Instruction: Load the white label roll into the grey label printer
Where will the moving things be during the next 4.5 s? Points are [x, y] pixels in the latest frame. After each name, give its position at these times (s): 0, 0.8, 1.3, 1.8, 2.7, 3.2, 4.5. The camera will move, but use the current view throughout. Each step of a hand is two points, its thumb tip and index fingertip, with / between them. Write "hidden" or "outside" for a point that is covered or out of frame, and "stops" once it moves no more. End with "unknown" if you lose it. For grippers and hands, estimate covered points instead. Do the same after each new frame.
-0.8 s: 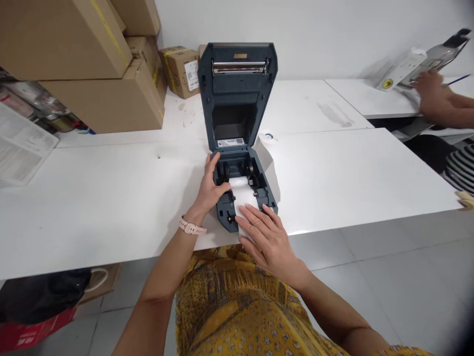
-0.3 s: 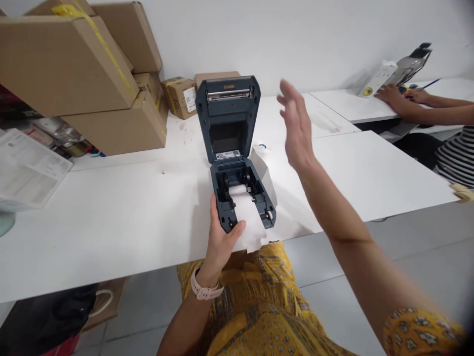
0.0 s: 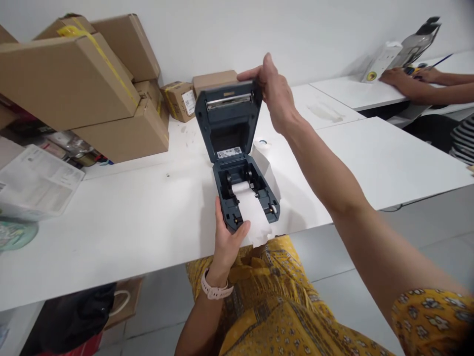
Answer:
grey label printer with hinged lid: [235, 158] [240, 187] [240, 184] [245, 185] [243, 184] [243, 184] [233, 156]
left hand: [248, 218]/[218, 195] [232, 206]/[203, 180] [240, 199]/[225, 171] [244, 232]/[255, 257] [230, 240]/[242, 251] [229, 225]/[217, 205] [234, 185]/[217, 164]
right hand: [264, 46]/[238, 83] [220, 215]/[205, 201] [222, 213]/[211, 199] [224, 193]/[214, 187] [263, 209]/[250, 198] [256, 208]/[251, 196] [242, 98]/[244, 67]

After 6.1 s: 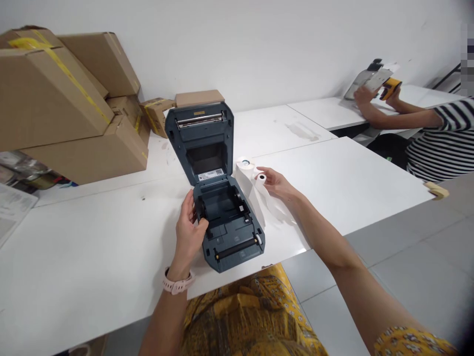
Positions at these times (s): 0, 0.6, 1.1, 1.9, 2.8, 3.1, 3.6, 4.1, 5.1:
grey label printer with hinged lid: [215, 184] [215, 184] [215, 184] [215, 184] [215, 184] [215, 176] [227, 209] [225, 215] [226, 217]
large wide white label roll: [245, 169] [245, 169] [238, 170] [216, 208] [221, 205] stops
left hand: [207, 217]/[193, 189] [207, 219]/[192, 190] [206, 221]/[192, 190] [206, 220]/[193, 190] [240, 253]/[241, 231] [251, 283]/[248, 253] [249, 305]/[256, 280] [212, 253]/[194, 228] [215, 272]/[207, 260]
right hand: [259, 187]/[255, 169] [247, 177]/[242, 158] [233, 182]/[224, 160] [213, 225]/[203, 198] [249, 237]/[235, 228] [220, 80]/[206, 97] [256, 214]/[229, 204] [256, 242]/[235, 233] [256, 233]/[236, 226]

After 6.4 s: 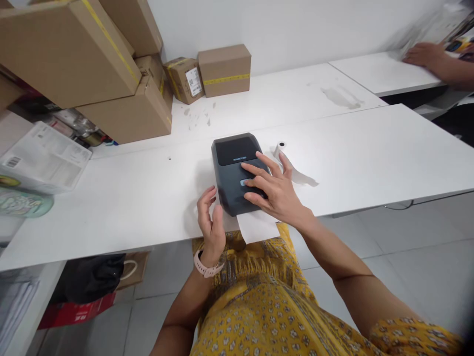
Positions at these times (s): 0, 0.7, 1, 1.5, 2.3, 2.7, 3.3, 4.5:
grey label printer with hinged lid: [240, 174] [243, 175] [244, 176] [243, 175] [244, 173] [241, 155] [234, 145] [231, 140]
large wide white label roll: [237, 165] [237, 165] [237, 165] [237, 165] [237, 165] [237, 165] [237, 165] [278, 132]
left hand: [216, 205]/[215, 193] [224, 209]/[215, 187] [218, 210]/[214, 187] [235, 211]/[213, 188] [217, 208]/[213, 187] [212, 161]/[200, 142] [227, 175]/[215, 147] [227, 176]/[210, 146]
right hand: [245, 195]/[244, 187] [273, 201]/[272, 174] [280, 199]/[271, 174] [277, 196]/[274, 174] [283, 190]/[274, 171] [273, 133]/[271, 97] [241, 77]/[248, 48] [277, 145]/[262, 103]

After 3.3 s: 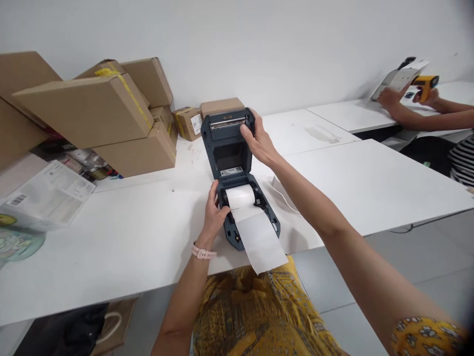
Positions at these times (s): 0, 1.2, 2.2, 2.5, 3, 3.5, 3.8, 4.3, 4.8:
small narrow white paper roll: [275, 182] hidden [278, 179] [286, 177] [240, 208] [244, 207] stops
large wide white label roll: [240, 197] [276, 168] [263, 175] stops
right hand: [242, 127]/[246, 107] [277, 180]/[261, 145] [281, 179]/[274, 169] [285, 177]/[277, 172] [237, 215]/[231, 209] [239, 210]/[231, 207] [239, 207]/[236, 205] [244, 212]/[239, 215] [252, 225]/[240, 218]

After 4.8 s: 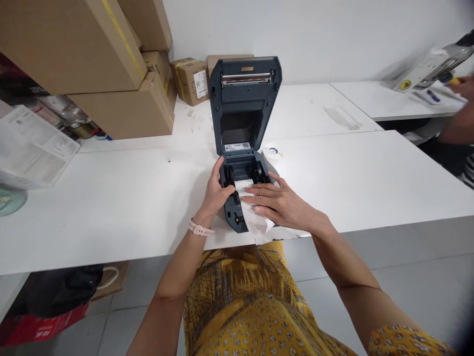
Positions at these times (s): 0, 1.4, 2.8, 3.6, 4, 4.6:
grey label printer with hinged lid: [244, 149] [244, 149] [245, 157] [253, 188] [254, 187] [254, 183]
left hand: [237, 185]/[225, 157] [236, 185]/[227, 158] [204, 163]/[207, 151] [236, 207]/[226, 179] [244, 212]/[227, 183] [244, 211]/[222, 184]
right hand: [254, 209]/[242, 200] [253, 228]/[246, 214] [325, 70]/[261, 81] [272, 200]/[256, 190] [271, 204]/[255, 191] [268, 207]/[279, 174]

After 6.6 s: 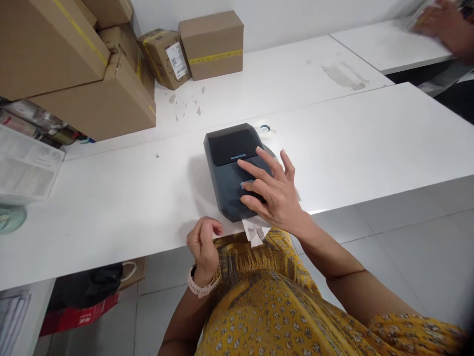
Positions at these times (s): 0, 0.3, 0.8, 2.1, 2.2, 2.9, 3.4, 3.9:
grey label printer with hinged lid: [239, 172] [239, 172] [241, 165] [229, 136] stops
small narrow white paper roll: [237, 176] [237, 176] [237, 176] [233, 170] [234, 168] [235, 167] [289, 156] [286, 157]
left hand: [207, 222]/[222, 231] [223, 214]/[212, 189] [196, 178]/[181, 149] [225, 175]/[202, 141] [224, 175]/[200, 141] [223, 177]/[202, 142] [225, 175]/[204, 142] [227, 174]/[203, 139]
right hand: [241, 198]/[241, 193] [255, 202]/[249, 187] [279, 168]/[287, 100] [234, 161]/[226, 162] [234, 164]/[228, 167] [242, 175]/[223, 157] [287, 160]/[287, 150] [297, 148]/[293, 133]

